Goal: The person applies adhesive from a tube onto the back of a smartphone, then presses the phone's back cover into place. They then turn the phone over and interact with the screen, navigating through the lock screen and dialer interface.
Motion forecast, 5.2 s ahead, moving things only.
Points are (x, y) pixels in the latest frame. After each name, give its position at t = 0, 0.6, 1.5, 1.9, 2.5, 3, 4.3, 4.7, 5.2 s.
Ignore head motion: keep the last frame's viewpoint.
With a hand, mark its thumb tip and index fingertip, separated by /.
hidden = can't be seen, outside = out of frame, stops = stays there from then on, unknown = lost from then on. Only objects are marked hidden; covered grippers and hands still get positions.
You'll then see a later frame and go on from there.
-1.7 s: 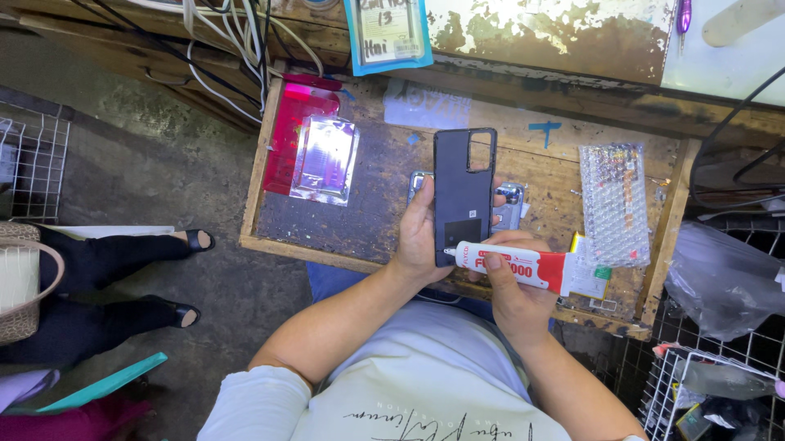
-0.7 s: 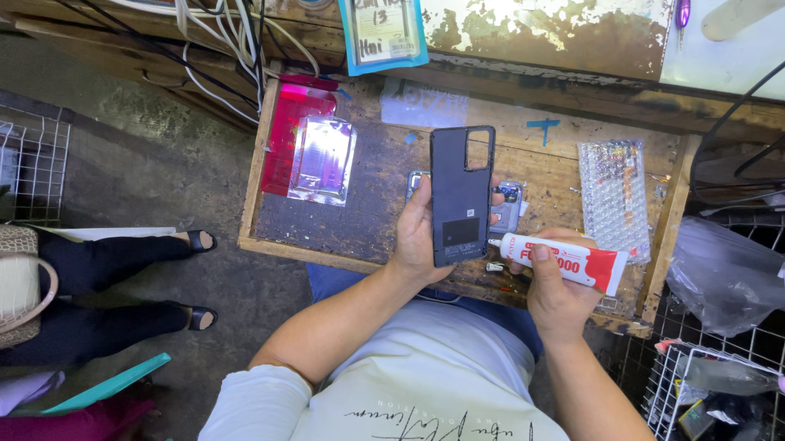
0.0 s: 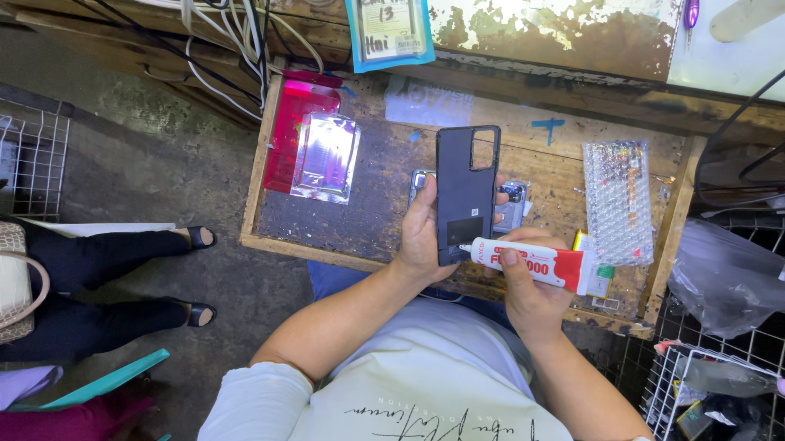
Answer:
blue phone back cover: (466, 194) (463, 194) (467, 206) (465, 202) (487, 201) (488, 203) (456, 199) stops
smartphone: (504, 205) (504, 205) (504, 205) (504, 205) (504, 205) (504, 205) (451, 196) stops
red and white adhesive tube: (531, 262) (515, 263) (611, 249) (621, 256) (639, 276) (642, 273) (631, 279) stops
left hand: (427, 175)/(483, 169) (423, 174)/(479, 166) (431, 186)/(484, 179) (459, 237)/(464, 175) (486, 234)/(501, 178) (484, 234)/(499, 176) (436, 227)/(444, 176) (433, 224)/(435, 172) (411, 223)/(411, 171)
right hand: (508, 253)/(518, 247) (494, 254)/(503, 247) (589, 251)/(603, 236) (619, 264)/(647, 233) (637, 284)/(669, 249) (636, 273)/(673, 251) (459, 229)/(464, 181) (482, 235)/(491, 184) (501, 239)/(520, 206)

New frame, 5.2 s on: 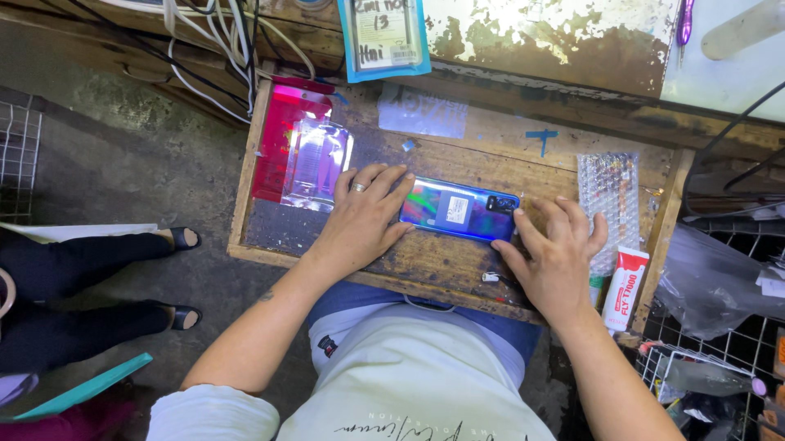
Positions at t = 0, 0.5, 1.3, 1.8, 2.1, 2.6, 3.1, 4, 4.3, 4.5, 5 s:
blue phone back cover: (456, 209) (458, 209) (462, 212) (461, 205) (461, 201) (460, 195) (447, 187) (455, 206) (463, 208) (465, 212) (450, 219)
smartphone: (456, 209) (456, 211) (464, 212) (453, 227) (461, 231) (461, 198) (443, 198) (458, 213) (461, 218) (461, 225) (452, 230)
left hand: (407, 230)/(408, 178) (425, 230)/(443, 177) (439, 204)/(445, 183) (413, 254)/(423, 239) (428, 253)/(434, 223) (460, 228)/(465, 180) (422, 202)/(467, 195) (418, 218)/(483, 209) (434, 254)/(477, 207) (435, 256)/(473, 212) (401, 239)/(481, 228)
right hand: (497, 246)/(516, 215) (496, 243)/(515, 194) (506, 223)/(510, 196) (494, 264)/(487, 250) (499, 265)/(487, 249) (482, 225)/(483, 198) (441, 263)/(444, 228) (441, 288)/(455, 253) (435, 286)/(457, 232) (434, 290)/(466, 225) (495, 225)/(528, 171)

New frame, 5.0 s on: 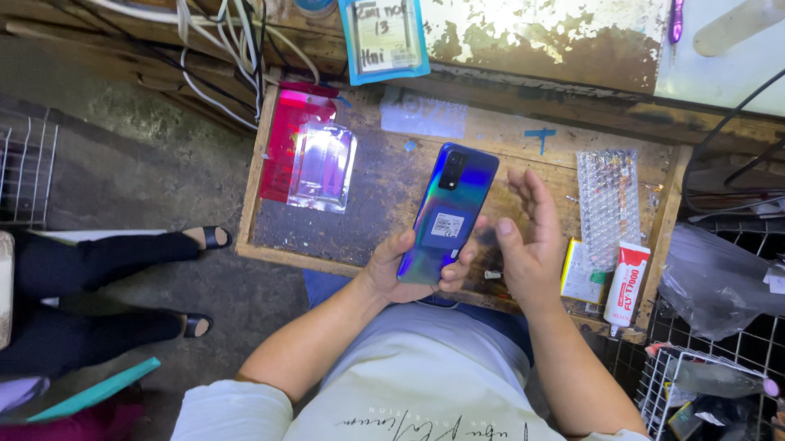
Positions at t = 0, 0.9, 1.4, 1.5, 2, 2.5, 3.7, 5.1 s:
blue phone back cover: (449, 213) (476, 229) (468, 226) (467, 224) (473, 227) (471, 225) (459, 199) hidden
smartphone: (449, 213) (476, 229) (468, 226) (467, 224) (473, 227) (471, 225) (459, 199) (449, 213)
left hand: (402, 233)/(480, 223) (453, 247)/(463, 220) (443, 235)/(455, 217) (440, 231)/(452, 214) (445, 238)/(456, 220) (443, 233)/(453, 214) (427, 217)/(435, 197) (471, 239)/(444, 173)
right hand: (494, 219)/(525, 166) (509, 192)/(516, 175) (509, 178)/(502, 172) (513, 179)/(507, 166) (495, 195)/(505, 178) (506, 196)/(506, 180) (462, 252)/(471, 216) (475, 219)/(471, 216)

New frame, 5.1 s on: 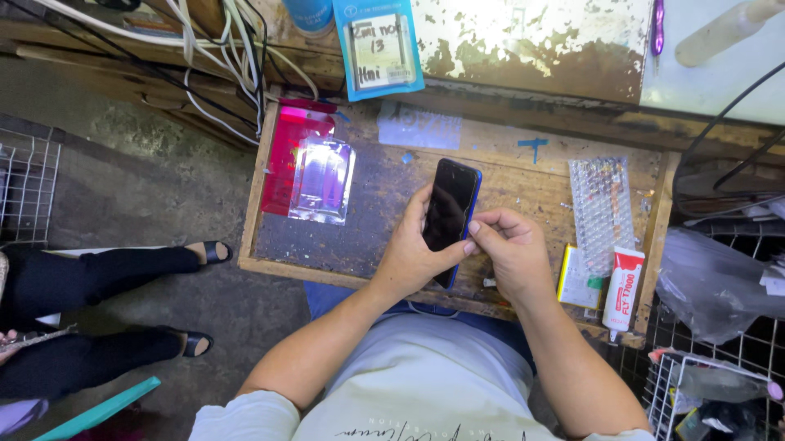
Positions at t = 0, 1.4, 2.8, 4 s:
smartphone: (450, 220) (444, 213) (408, 225) (427, 216)
left hand: (471, 245)/(444, 182) (425, 231)/(421, 182) (386, 262)/(401, 195) (403, 249)/(413, 186)
right hand: (475, 226)/(472, 223) (469, 230)/(464, 204) (487, 236)/(487, 211) (557, 278)/(583, 262)

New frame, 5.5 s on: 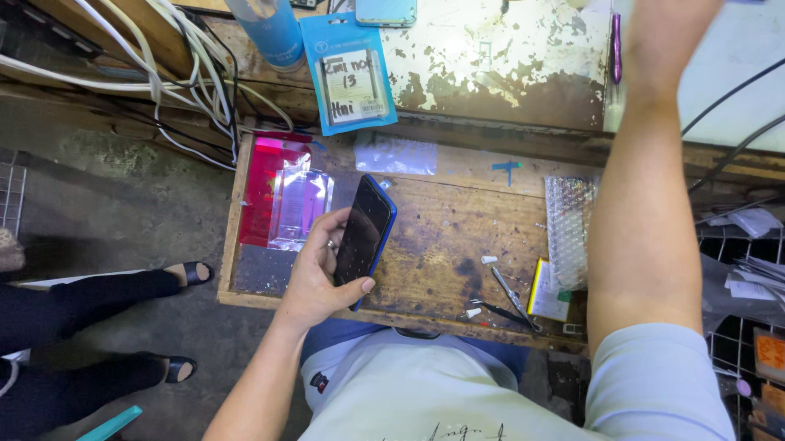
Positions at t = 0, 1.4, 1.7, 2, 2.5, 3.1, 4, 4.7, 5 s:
smartphone: (364, 240) (357, 247) (356, 248) (384, 244) (403, 242) (407, 244) (409, 288) (404, 274) (402, 264)
left hand: (375, 282)/(354, 211) (350, 284)/(360, 219) (352, 286)/(361, 217) (395, 290)/(365, 219) (401, 277)/(368, 218) (401, 283)/(372, 224) (386, 306)/(424, 274) (412, 317)/(396, 242) (409, 321)/(393, 236)
right hand: outside outside outside (639, 60)/(637, 59) (452, 245)/(450, 247) (447, 239)/(452, 227) (441, 245)/(447, 226) outside outside

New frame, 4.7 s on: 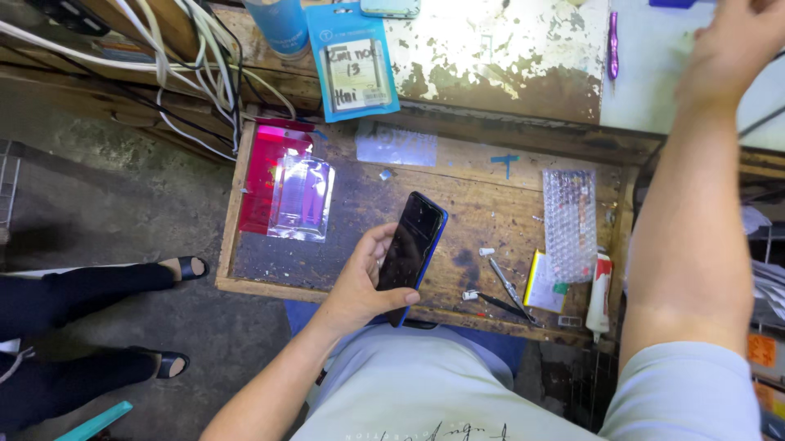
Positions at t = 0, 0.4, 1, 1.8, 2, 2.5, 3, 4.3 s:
smartphone: (411, 256) (409, 246) (409, 247) (418, 220) (420, 222) (415, 225) (424, 244) (398, 231)
left hand: (418, 297)/(403, 225) (415, 301)/(400, 218) (414, 304)/(403, 218) (425, 269)/(381, 193) (424, 271)/(381, 197) (425, 273)/(376, 200) (418, 295)/(422, 226) (405, 267)/(380, 203)
right hand: outside outside outside (436, 249)/(442, 254) (436, 247)/(445, 253) (427, 262)/(430, 245) (433, 254)/(434, 253) outside

